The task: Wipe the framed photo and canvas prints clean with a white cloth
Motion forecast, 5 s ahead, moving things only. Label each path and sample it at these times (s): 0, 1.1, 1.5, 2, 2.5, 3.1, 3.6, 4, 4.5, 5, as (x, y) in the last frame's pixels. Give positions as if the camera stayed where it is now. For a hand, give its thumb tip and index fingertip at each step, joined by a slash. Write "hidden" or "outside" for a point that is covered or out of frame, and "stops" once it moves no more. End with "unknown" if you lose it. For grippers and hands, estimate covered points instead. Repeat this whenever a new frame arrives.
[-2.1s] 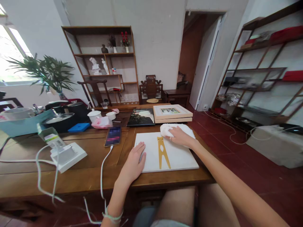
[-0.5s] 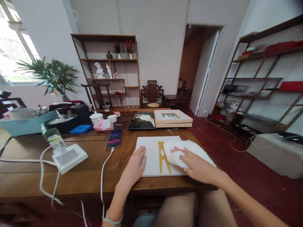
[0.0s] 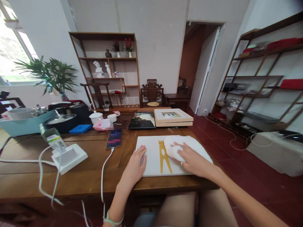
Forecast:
white fluffy cloth: (185, 149) (180, 156) (178, 158) (177, 155) (179, 155) (171, 158) (167, 150) (165, 147) (165, 154) (164, 159)
right hand: (185, 162)/(177, 160) (179, 174)/(166, 171) (178, 175)/(168, 174) (172, 171)/(163, 169) (167, 153)/(171, 158) (165, 176)/(159, 174) (161, 157)/(160, 158) (159, 160)/(155, 159) (162, 167)/(157, 165) (159, 177)/(154, 180)

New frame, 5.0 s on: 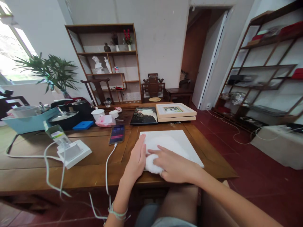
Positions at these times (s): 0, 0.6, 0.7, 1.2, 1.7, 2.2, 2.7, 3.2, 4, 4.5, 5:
white fluffy cloth: (167, 154) (167, 136) (161, 134) (177, 131) (183, 131) (202, 163) (181, 132) (199, 162) (175, 139) (177, 148) (176, 149)
left hand: (144, 145)/(146, 135) (150, 150)/(153, 146) (150, 150)/(154, 146) (149, 151)/(152, 145) stops
right hand: (162, 171)/(157, 174) (156, 139)/(160, 141) (150, 137)/(153, 139) (167, 132)/(170, 133) (175, 135)/(176, 137) (205, 182)/(193, 182) (175, 132)/(174, 132) (195, 176)/(196, 179) (164, 143)/(164, 145) (170, 157)/(168, 159) (171, 163)/(165, 162)

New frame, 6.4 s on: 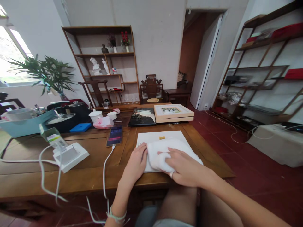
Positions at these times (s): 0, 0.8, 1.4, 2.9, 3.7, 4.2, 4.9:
white fluffy cloth: (170, 155) (166, 159) (153, 134) hidden (197, 165) (178, 133) (188, 151)
left hand: (147, 151)/(151, 146) (145, 147)/(145, 139) (148, 151)/(150, 147) stops
right hand: (171, 170)/(167, 170) (163, 177)/(166, 178) (144, 135)/(148, 136) unknown

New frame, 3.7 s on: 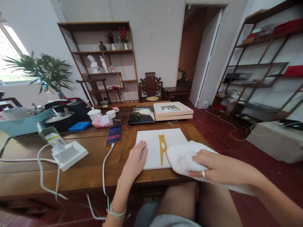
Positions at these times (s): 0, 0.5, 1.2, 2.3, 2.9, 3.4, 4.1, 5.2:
white fluffy cloth: (195, 161) (177, 131) (187, 148) (174, 148) (170, 154) (168, 139) (168, 149) (177, 129)
right hand: (189, 171)/(197, 172) (168, 132)/(172, 135) (176, 145)/(179, 146) (162, 149)/(169, 152) (164, 167)/(163, 169) (156, 142)/(157, 143) (166, 156)/(165, 154) (180, 136)/(173, 136)

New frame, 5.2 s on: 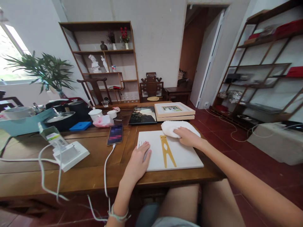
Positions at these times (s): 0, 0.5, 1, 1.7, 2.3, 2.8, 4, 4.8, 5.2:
white fluffy cloth: (179, 131) (198, 162) (179, 130) (193, 157) (182, 132) (197, 160) (179, 141) (178, 149) (173, 134)
right hand: (183, 137)/(175, 137) (216, 182)/(197, 184) (183, 137)/(176, 139) (210, 171)/(196, 173) (184, 140)/(176, 141) (214, 180)/(198, 181) (178, 148)/(169, 146) (180, 166)/(166, 162) (168, 140)/(161, 140)

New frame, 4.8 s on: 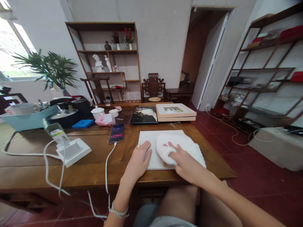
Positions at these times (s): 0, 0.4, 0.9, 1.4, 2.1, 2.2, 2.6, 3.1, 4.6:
white fluffy cloth: (179, 149) (173, 134) (170, 160) (165, 132) (178, 131) (182, 131) (202, 162) (182, 131) (201, 163)
left hand: (152, 151)/(154, 145) (151, 149)/(152, 142) (150, 147)/(151, 139) (151, 149)/(155, 145) (150, 150)/(153, 145) unknown
right hand: (181, 166)/(166, 161) (169, 140)/(162, 140) (185, 177)/(172, 186) (164, 139)/(159, 141) (179, 137)/(173, 138) (183, 138)/(177, 140) (213, 178)/(201, 181) (180, 136)/(174, 136) (213, 182)/(194, 183)

